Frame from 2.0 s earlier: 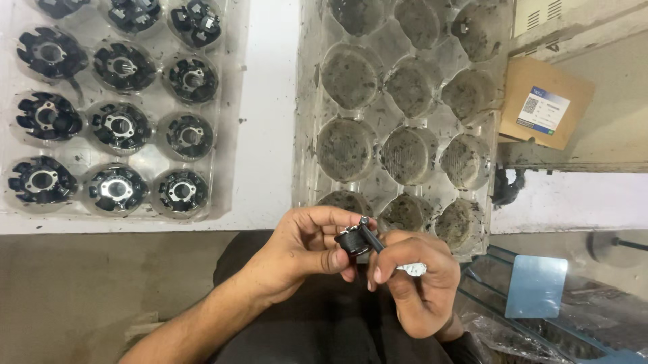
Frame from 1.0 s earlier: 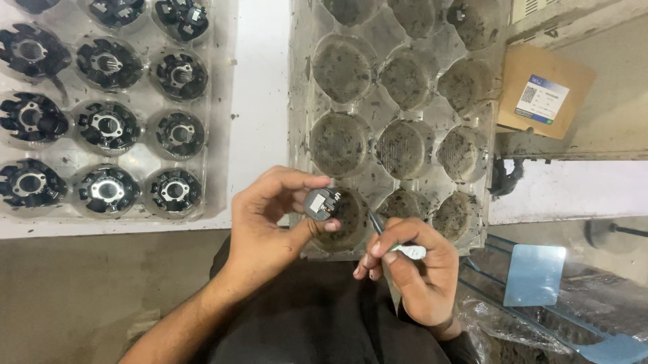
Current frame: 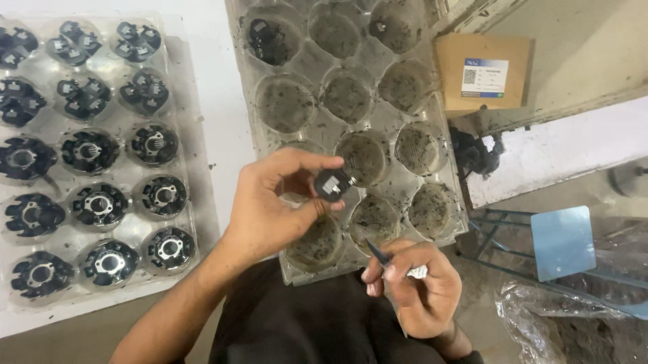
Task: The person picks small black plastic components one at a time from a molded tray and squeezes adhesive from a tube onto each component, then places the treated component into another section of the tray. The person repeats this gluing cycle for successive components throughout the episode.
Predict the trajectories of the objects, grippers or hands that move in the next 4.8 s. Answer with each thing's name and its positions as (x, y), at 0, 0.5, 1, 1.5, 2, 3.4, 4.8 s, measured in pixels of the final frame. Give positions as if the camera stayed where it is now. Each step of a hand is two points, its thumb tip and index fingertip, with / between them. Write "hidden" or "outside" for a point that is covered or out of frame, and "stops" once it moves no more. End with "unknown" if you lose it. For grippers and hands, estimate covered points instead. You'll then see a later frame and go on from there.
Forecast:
flattened, nearly empty glue tube: (407, 270) (380, 264) (362, 263) (348, 271) (353, 263) (523, 246) hidden
small black plastic component: (332, 185) (331, 222) (322, 224) (309, 225) (312, 223) hidden hidden
left hand: (335, 204)/(339, 163) (326, 235)/(339, 200) (311, 241)/(323, 202) (299, 239)/(309, 204) (313, 242)/(319, 202) (404, 134)/(394, 113) (433, 221)/(422, 215)
right hand: (397, 274)/(393, 269) (368, 272)/(363, 265) (348, 267)/(346, 271) (334, 275)/(335, 278) (341, 265)/(335, 269) (524, 240)/(520, 231) (501, 159)/(507, 158)

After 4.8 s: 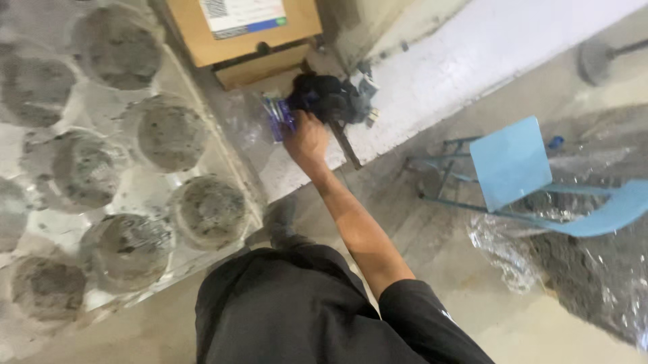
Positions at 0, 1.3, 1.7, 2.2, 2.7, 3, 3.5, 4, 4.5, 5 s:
full white and blue glue tube: (285, 117) (133, 251) outside outside outside outside outside outside outside outside
left hand: (34, 281)/(10, 277) outside outside outside outside outside outside outside outside outside
right hand: (281, 122)/(291, 117) (131, 284)/(145, 251) outside outside outside outside outside outside outside outside

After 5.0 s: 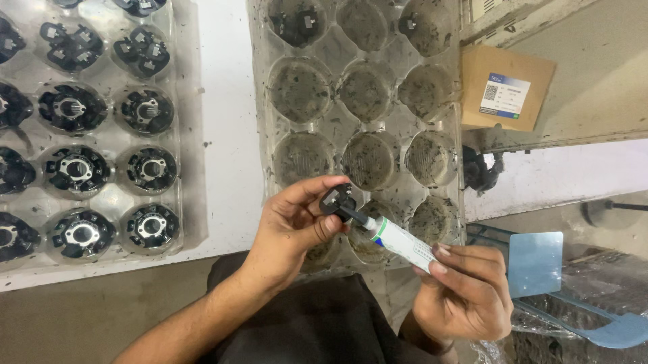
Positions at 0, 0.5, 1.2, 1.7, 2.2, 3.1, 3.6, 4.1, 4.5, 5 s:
full white and blue glue tube: (404, 244) (410, 246) (405, 241) (445, 234) (443, 237) (455, 237) (449, 236) (433, 274) (429, 278) (421, 274)
small black plastic component: (337, 201) (346, 215) (340, 211) (298, 83) (296, 50) outside stops
small black plastic component: (285, 26) (285, 26) (285, 26) (285, 26) (285, 26) (289, 15) (343, 162) (354, 214) stops
left hand: (340, 222)/(343, 181) (344, 233)/(352, 198) (331, 225)/(343, 197) (301, 109)/(292, 79) unknown
right hand: (420, 250)/(438, 263) (425, 253)/(444, 267) (416, 245)/(434, 260) (447, 243)/(473, 250) (446, 245)/(471, 247) (463, 251)/(486, 251) (458, 263)/(477, 246) (437, 288)/(466, 295) (430, 286)/(457, 300) (437, 282)/(450, 299)

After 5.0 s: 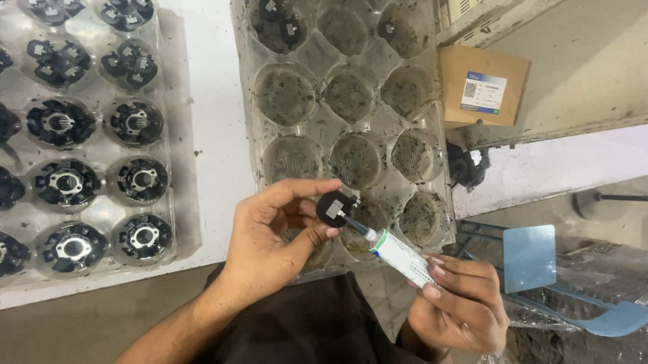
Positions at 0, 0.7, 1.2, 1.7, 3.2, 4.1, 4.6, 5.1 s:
full white and blue glue tube: (405, 260) (407, 246) (406, 244) (421, 243) (526, 202) (582, 162) (542, 173) (540, 184)
small black plastic component: (334, 208) (336, 195) (339, 194) (354, 210) (353, 106) (302, 30) (293, 35) (293, 35)
left hand: (330, 227)/(337, 186) (333, 212)/(338, 171) (343, 215)/(344, 171) (353, 223)/(360, 189) (373, 124)/(361, 91) (333, 23)/(317, 13) unknown
right hand: (421, 267)/(433, 282) (426, 252)/(434, 267) (422, 247)/(433, 262) (428, 244)/(451, 262) (528, 206)/(553, 217) (584, 166)/(608, 168) (544, 180)/(565, 180) (550, 194)/(560, 185)

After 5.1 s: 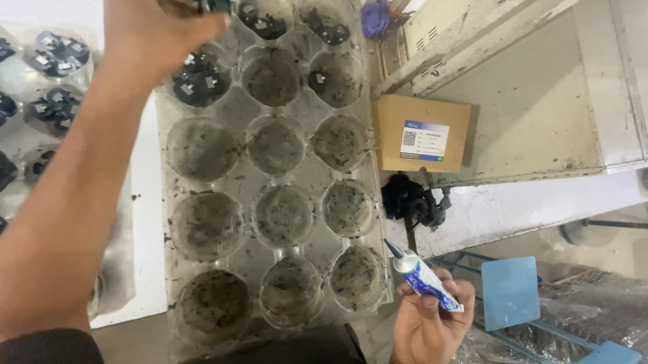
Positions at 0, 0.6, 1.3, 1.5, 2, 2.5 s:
full white and blue glue tube: (424, 281) (286, 363) outside outside outside outside
small black plastic component: (215, 5) (167, 325) outside outside outside outside
left hand: (221, 17)/outside (163, 341)/(153, 306) outside outside outside outside
right hand: (431, 298)/(447, 284) outside outside outside outside outside

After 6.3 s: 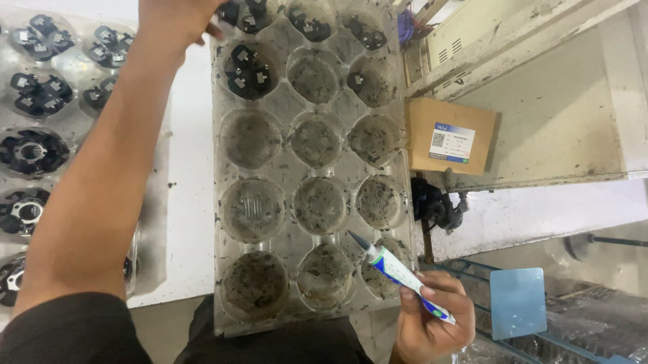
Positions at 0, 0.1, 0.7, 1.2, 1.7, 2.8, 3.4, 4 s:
full white and blue glue tube: (402, 276) (401, 279) (345, 287) (311, 331) (293, 348) (291, 327) (288, 313) (281, 310)
small black plastic component: (229, 12) (223, 55) (176, 218) (189, 305) (202, 301) (216, 278) (213, 284) (208, 294)
left hand: outside (212, 36)/(205, 29) (194, 225)/(191, 204) (213, 322)/(192, 281) (201, 320)/(199, 276) (217, 299)/(220, 254) (216, 304)/(219, 260) (200, 311)/(215, 270)
right hand: (405, 283)/(426, 289) (406, 286)/(426, 292) (350, 302)/(366, 286) (312, 342)/(341, 345) (302, 347)/outside (312, 328)/(314, 353) (295, 318)/(318, 333) (288, 311)/(306, 333)

